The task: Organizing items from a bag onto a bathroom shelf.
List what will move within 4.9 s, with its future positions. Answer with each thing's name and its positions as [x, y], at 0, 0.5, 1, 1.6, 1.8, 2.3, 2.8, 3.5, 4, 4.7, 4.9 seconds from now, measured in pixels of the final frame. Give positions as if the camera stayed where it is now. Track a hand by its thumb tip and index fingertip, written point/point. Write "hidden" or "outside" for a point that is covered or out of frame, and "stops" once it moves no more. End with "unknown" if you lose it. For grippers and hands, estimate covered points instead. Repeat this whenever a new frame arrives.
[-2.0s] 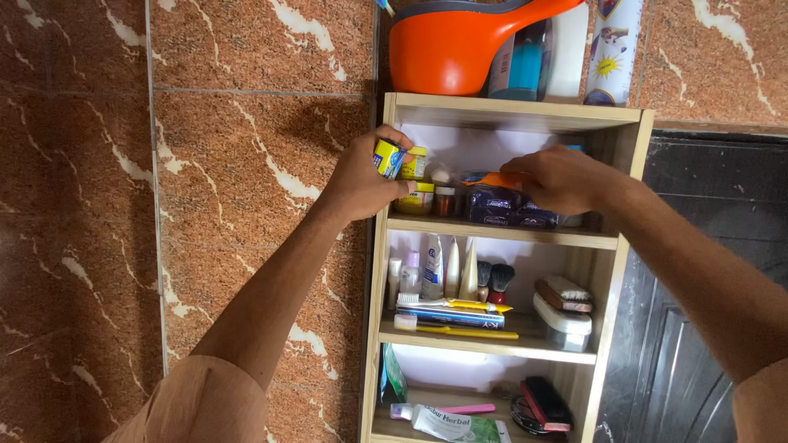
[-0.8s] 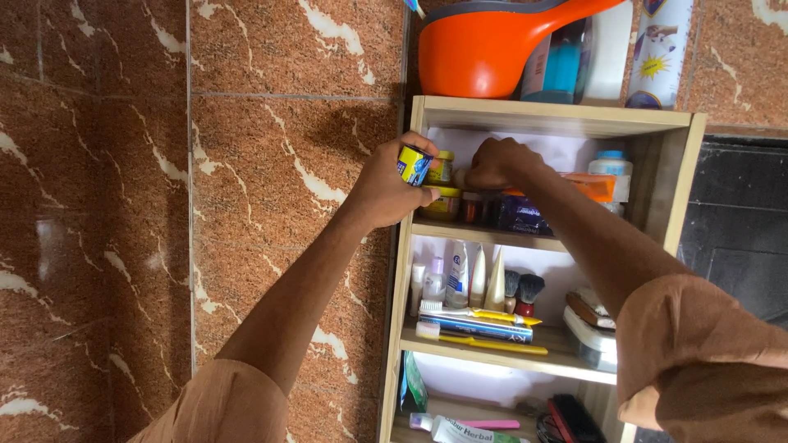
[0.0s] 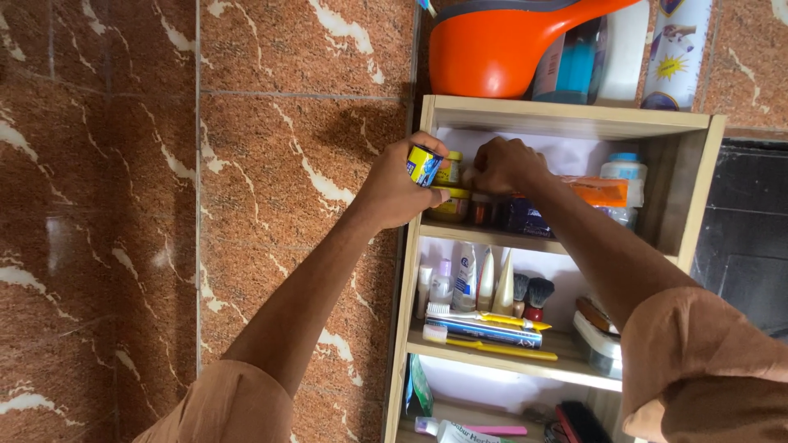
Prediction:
orange plastic packet: [589, 191] [589, 191] [589, 191] [589, 191] [589, 191] [589, 191] [589, 191] [537, 190] [529, 185] [524, 186] [541, 183]
small pale pink container: hidden hidden [460, 143] [455, 138] [452, 139] stops
right hand: [469, 179]/[480, 171] [479, 154]/[475, 137] [456, 150]/[458, 132] [455, 135]/[464, 130] [454, 139]/[466, 138] [446, 148]/[461, 139] [440, 162]/[453, 140] [548, 210]/[539, 176] [547, 192]/[524, 176] [544, 212]/[534, 176] [587, 190]/[580, 152]

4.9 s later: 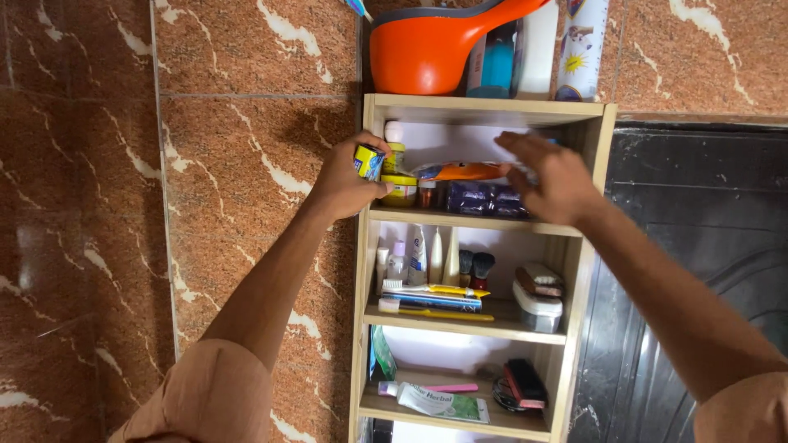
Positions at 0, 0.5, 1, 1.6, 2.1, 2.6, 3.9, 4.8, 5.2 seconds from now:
small yellow and blue carton: [369, 161] [462, 175] [498, 196] [414, 199] [408, 200] [409, 203] [396, 201] [409, 201] [402, 201]
left hand: [393, 191]/[389, 157] [470, 205]/[451, 96] [501, 225]/[507, 109] [380, 200]/[388, 186] [390, 210]/[390, 199] [391, 212]/[394, 191] [384, 212]/[385, 193] [385, 228]/[383, 187] [393, 229]/[385, 186]
right hand: [509, 173]/[501, 139] [525, 187]/[520, 139] [507, 208]/[509, 176] [441, 207]/[432, 183] [433, 209]/[431, 194] [436, 221]/[436, 178] [400, 214]/[402, 193] [430, 213]/[424, 195] [434, 208]/[431, 185]

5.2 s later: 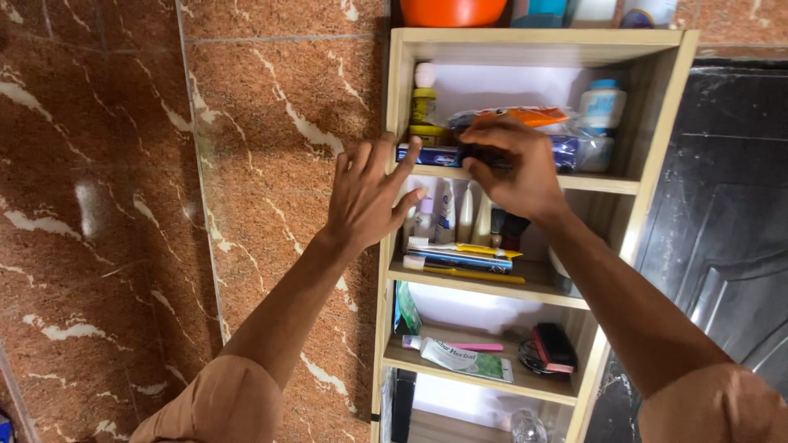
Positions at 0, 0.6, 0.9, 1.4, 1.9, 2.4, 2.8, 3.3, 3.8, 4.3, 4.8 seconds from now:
small yellow and blue carton: [430, 156] [435, 159] [451, 160] [465, 161] [471, 161] [466, 159] [464, 159] [458, 160] stops
white jar with blue lid: [602, 105] [602, 105] [602, 105] [602, 105] [602, 105] [602, 105] [602, 105] [602, 105] [590, 106] [578, 108] [578, 114]
left hand: [422, 189]/[414, 140] [474, 193]/[447, 152] [473, 181]/[438, 152] [475, 181]/[457, 150] [480, 185]/[453, 136] [475, 193]/[447, 149] [471, 198]/[447, 144] [518, 197]/[507, 146] [599, 199]/[584, 165] [582, 199]/[561, 158] [585, 197]/[557, 158]
right hand: [468, 165]/[465, 138] [610, 201]/[599, 188] [616, 203]/[608, 183] [612, 216]/[605, 191] [612, 214]/[610, 191] [540, 190]/[556, 144] [546, 201]/[556, 150] [680, 128]/[658, 101] [612, 123]/[576, 94] [591, 134]/[575, 124] [594, 138]/[575, 110]

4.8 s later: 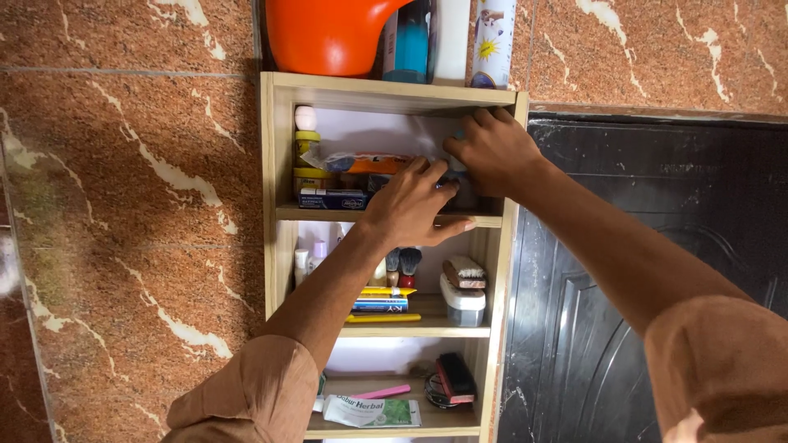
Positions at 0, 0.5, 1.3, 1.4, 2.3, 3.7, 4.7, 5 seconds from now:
small yellow and blue carton: [332, 199] [332, 199] [332, 199] [332, 199] [350, 209] [331, 200] stops
orange plastic packet: [376, 164] [376, 164] [376, 164] [376, 164] [376, 164] [398, 161] [423, 158] [419, 157]
white jar with blue lid: [457, 150] [480, 189] [478, 189] [482, 189] hidden [478, 195] stops
left hand: [471, 226]/[443, 191] [476, 227]/[450, 188] [467, 212]/[451, 185] [468, 216]/[457, 177] [342, 219]/[324, 185] [371, 187]/[363, 157] [389, 189]/[392, 151] [303, 176]/[311, 164]
right hand: [472, 172]/[454, 146] [490, 203]/[471, 164] [495, 188]/[488, 178] [495, 186]/[486, 180] [452, 212]/[442, 183] [439, 164]/[424, 151] [484, 175]/[446, 151] [473, 192]/[451, 164]

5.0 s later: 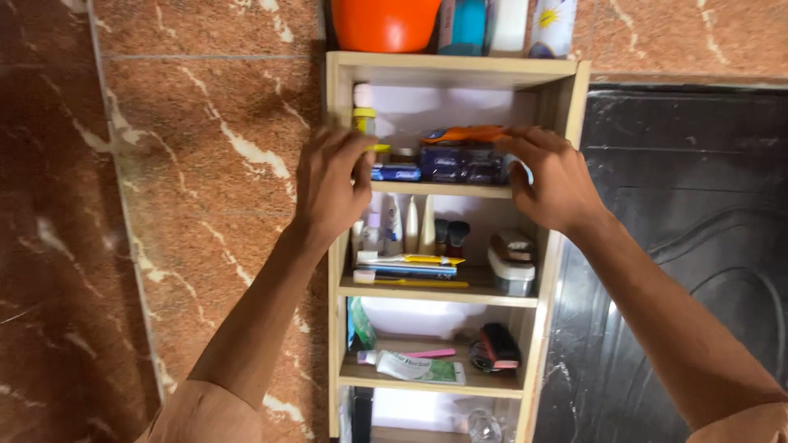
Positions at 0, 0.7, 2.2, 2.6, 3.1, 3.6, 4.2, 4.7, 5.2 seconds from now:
small yellow and blue carton: [392, 174] [380, 179] [474, 133] [457, 137] [453, 142] [458, 141] [455, 142] [462, 145] [462, 145]
orange plastic packet: [468, 134] [468, 134] [481, 118] [487, 109] [483, 129] stops
left hand: [363, 154]/[371, 143] [369, 196]/[366, 160] [408, 128]/[415, 122] [403, 122]/[417, 111] [413, 137]/[430, 127] [425, 178]/[434, 159] [416, 180]/[431, 147] [360, 209]/[366, 164] [340, 254]/[325, 200]
right hand: [521, 169]/[501, 142] [411, 193]/[398, 163] [511, 137]/[509, 119] [492, 150]/[484, 131] [478, 171]/[477, 148] [486, 185]/[474, 150] [485, 185]/[472, 150] [525, 229]/[509, 192] [518, 239]/[512, 186]

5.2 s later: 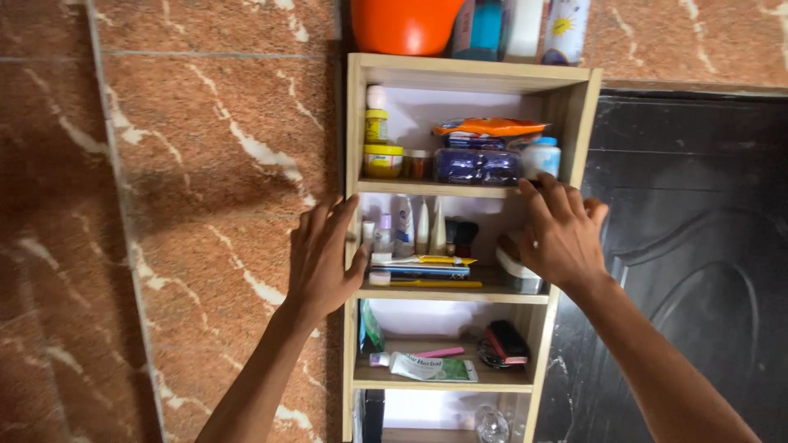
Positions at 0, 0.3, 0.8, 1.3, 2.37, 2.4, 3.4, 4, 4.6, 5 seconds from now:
left hand: [360, 249]/[349, 195] [365, 260]/[351, 209] [366, 273]/[350, 228] [370, 347]/[358, 321] outside outside outside outside outside outside
right hand: [534, 232]/[528, 181] [534, 232]/[532, 188] [522, 240]/[533, 188] [520, 307]/[525, 266] outside outside outside outside outside outside

